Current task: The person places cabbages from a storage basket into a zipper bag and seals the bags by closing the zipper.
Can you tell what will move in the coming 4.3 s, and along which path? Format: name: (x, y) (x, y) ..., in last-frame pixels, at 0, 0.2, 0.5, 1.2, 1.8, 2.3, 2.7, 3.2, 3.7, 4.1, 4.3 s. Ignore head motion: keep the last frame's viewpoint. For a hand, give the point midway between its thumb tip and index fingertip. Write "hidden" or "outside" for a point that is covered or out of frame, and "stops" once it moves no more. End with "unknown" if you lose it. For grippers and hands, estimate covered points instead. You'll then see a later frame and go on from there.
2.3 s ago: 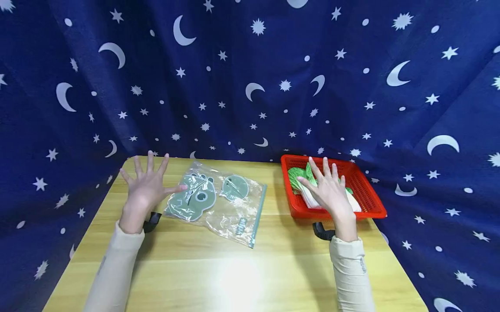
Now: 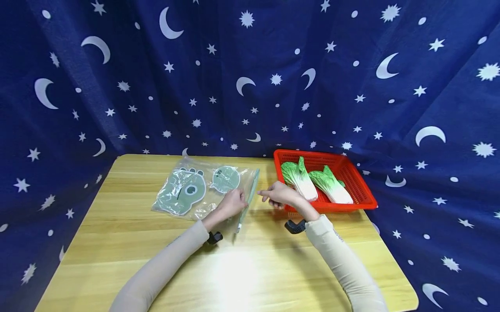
clear zipper bag with green print: (207, 195) (207, 193) (198, 189) (176, 178) (181, 179) (182, 182) stops
left hand: (249, 206) (247, 202) (235, 188) (196, 156) (202, 163) (209, 169) stops
right hand: (267, 200) (257, 203) (247, 196) (228, 199) (232, 194) (259, 176) (310, 174) (312, 186) (307, 188) (309, 186) (309, 184)

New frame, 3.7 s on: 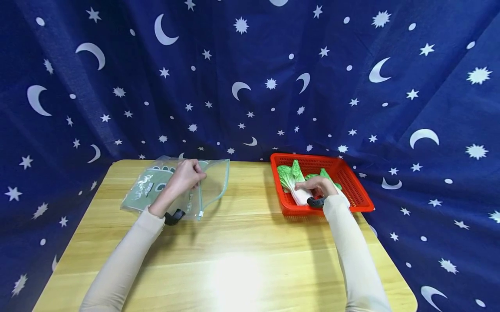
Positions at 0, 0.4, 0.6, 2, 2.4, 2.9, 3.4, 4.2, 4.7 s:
green and white cabbage: (295, 182) (296, 181) (298, 179) (248, 147) (234, 156) (221, 172) (219, 176) (215, 184) (210, 182)
left hand: (205, 176) (204, 176) (204, 175) (211, 172) (210, 170) (208, 166) (212, 164) (211, 168) (206, 160)
right hand: (303, 190) (305, 189) (306, 187) (247, 156) (233, 166) (221, 184) (220, 185) (232, 195) (234, 191)

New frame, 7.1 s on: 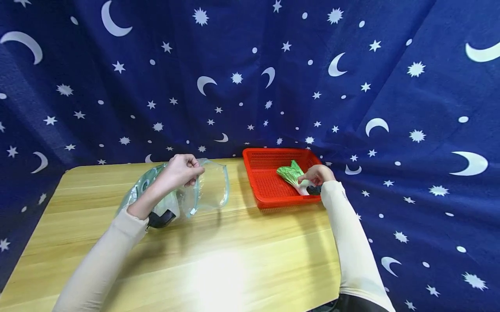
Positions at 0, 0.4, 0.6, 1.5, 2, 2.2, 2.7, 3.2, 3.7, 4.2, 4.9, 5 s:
clear zipper bag with green print: (176, 191) (173, 191) (172, 190) (167, 187) (164, 189) (162, 190) (165, 189) (160, 182) (165, 177) (170, 182) stops
green and white cabbage: (166, 205) (164, 203) (163, 202) (153, 198) (153, 198) (151, 199) (151, 199) (147, 192) (150, 196) (151, 196) (150, 200) (149, 204)
green and white cabbage: (297, 178) (295, 178) (297, 174) (270, 137) (198, 146) (190, 159) (187, 175) (175, 170) (171, 179) (176, 180) (171, 178) (172, 177)
left hand: (203, 172) (197, 170) (194, 169) (178, 161) (173, 157) (169, 156) (168, 156) (154, 139) (150, 134) (157, 142) (153, 198) (152, 195)
right hand: (310, 179) (310, 188) (310, 183) (273, 150) (203, 158) (195, 171) (210, 180) (210, 169) (209, 161) (209, 160) (207, 154) (207, 153)

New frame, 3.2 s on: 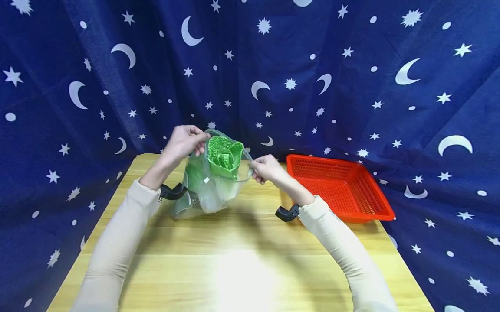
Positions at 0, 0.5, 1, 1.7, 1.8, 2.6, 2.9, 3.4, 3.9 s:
clear zipper bag with green print: (211, 176) (216, 172) (219, 177) (219, 176) (219, 175) (203, 170) (201, 172) (209, 182) (208, 179)
green and white cabbage: (199, 184) (202, 188) (202, 188) (201, 192) (200, 195) (185, 176) (184, 178) (194, 185) (191, 184)
green and white cabbage: (225, 167) (221, 175) (226, 176) (222, 174) (222, 173) (215, 174) (214, 176) (223, 183) (221, 183)
left hand: (210, 137) (207, 132) (213, 140) (204, 190) (203, 187) (197, 134) (195, 138) (220, 154) (208, 150)
right hand: (256, 170) (256, 162) (256, 162) (255, 155) (255, 155) (250, 180) (254, 176) (231, 155) (232, 162)

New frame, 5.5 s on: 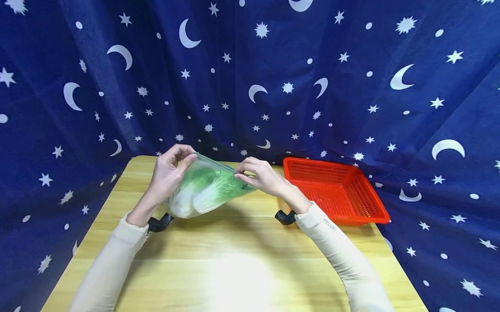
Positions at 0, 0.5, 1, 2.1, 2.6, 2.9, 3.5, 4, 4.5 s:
clear zipper bag with green print: (206, 185) (208, 185) (209, 188) (202, 183) (203, 185) (203, 185) (203, 188) (202, 186) (189, 181)
green and white cabbage: (188, 192) (193, 200) (191, 202) (188, 192) (188, 192) (187, 194) (185, 195) (186, 194) (170, 199)
green and white cabbage: (217, 191) (223, 190) (221, 193) (213, 185) (213, 186) (213, 186) (210, 191) (213, 188) (198, 185)
left hand: (198, 156) (182, 144) (185, 149) (190, 152) (195, 155) (194, 155) (188, 154) (191, 155) (164, 144)
right hand: (240, 175) (234, 161) (233, 160) (238, 165) (240, 167) (237, 167) (236, 180) (233, 165) (253, 169)

